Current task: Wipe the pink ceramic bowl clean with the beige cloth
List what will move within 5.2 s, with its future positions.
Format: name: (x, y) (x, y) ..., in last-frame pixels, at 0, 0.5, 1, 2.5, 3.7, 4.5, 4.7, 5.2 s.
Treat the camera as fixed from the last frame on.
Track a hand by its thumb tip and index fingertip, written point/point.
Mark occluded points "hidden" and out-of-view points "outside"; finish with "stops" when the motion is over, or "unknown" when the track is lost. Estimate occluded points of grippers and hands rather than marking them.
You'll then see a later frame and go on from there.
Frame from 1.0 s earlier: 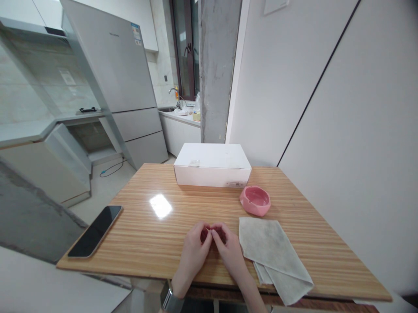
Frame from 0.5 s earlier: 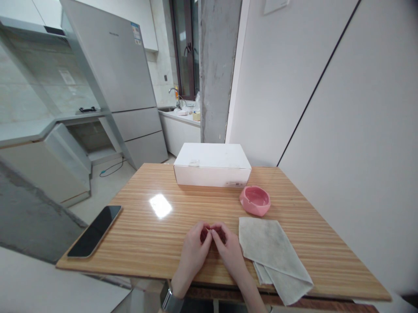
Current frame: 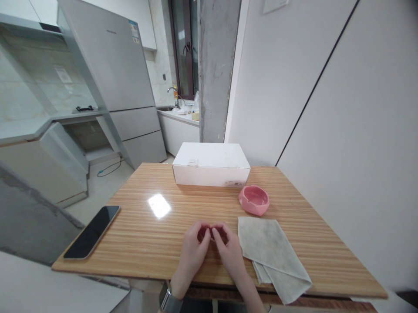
pink ceramic bowl: (254, 200) (254, 200) (257, 199) (150, 190) stops
beige cloth: (270, 253) (270, 253) (270, 253) (270, 253) (283, 258) (285, 254) (280, 250) (275, 254)
left hand: (209, 229)/(212, 230) (259, 211)/(243, 183) (268, 214)/(252, 187) (158, 192)/(139, 182) (267, 250)/(269, 249) (270, 254)/(279, 251) (266, 261)/(278, 258) (271, 293)/(274, 279)
right hand: (213, 229)/(210, 232) (255, 228)/(253, 224) (292, 241)/(288, 237) (279, 266)/(276, 253) (305, 269)/(301, 263) (314, 260)/(305, 252) (306, 263)/(296, 254) (308, 266)/(301, 258)

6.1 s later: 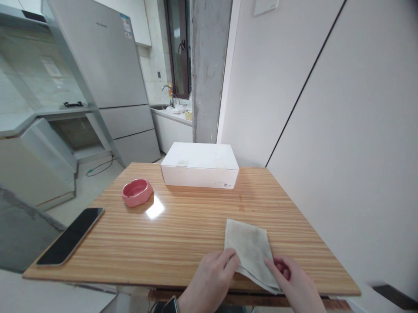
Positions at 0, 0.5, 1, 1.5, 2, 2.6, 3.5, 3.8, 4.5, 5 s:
beige cloth: (250, 251) (140, 233) (114, 232) (108, 228) stops
left hand: (231, 268)/(241, 263) (128, 244)/(130, 241) (100, 246)/(104, 240) (200, 231)/(203, 233) (205, 237)/(209, 241) stops
right hand: (267, 260)/(269, 263) (255, 254)/(254, 252) (253, 251)/(252, 250) (212, 229)/(211, 232) (207, 234)/(205, 239) stops

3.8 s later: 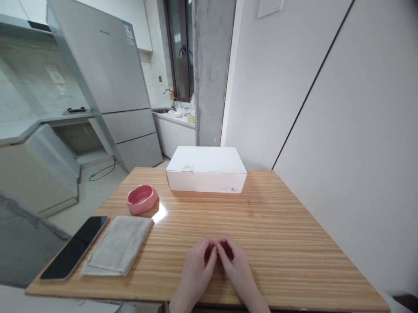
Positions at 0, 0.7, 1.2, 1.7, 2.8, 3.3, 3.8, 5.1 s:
pink ceramic bowl: (142, 199) (142, 199) (142, 199) (142, 199) (142, 199) (144, 198) (186, 198) hidden
left hand: (216, 247)/(220, 253) (216, 248)/(220, 253) (216, 247)/(220, 253) (216, 247)/(220, 252) (157, 195)/(145, 185) (152, 198)/(133, 188) (197, 203)/(184, 185) unknown

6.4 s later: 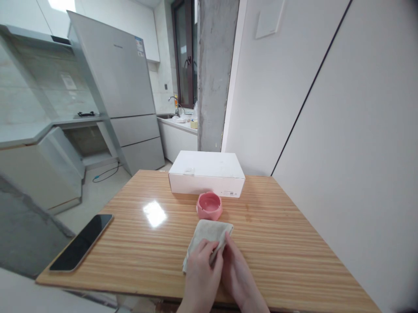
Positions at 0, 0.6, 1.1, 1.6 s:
beige cloth: (208, 238) (236, 243) (229, 213) (224, 193)
left hand: (217, 251)/(223, 249) (217, 224)/(211, 204) (211, 223)/(206, 194) (215, 222)/(207, 193)
right hand: (224, 235)/(215, 236) (245, 234)/(238, 234) unknown

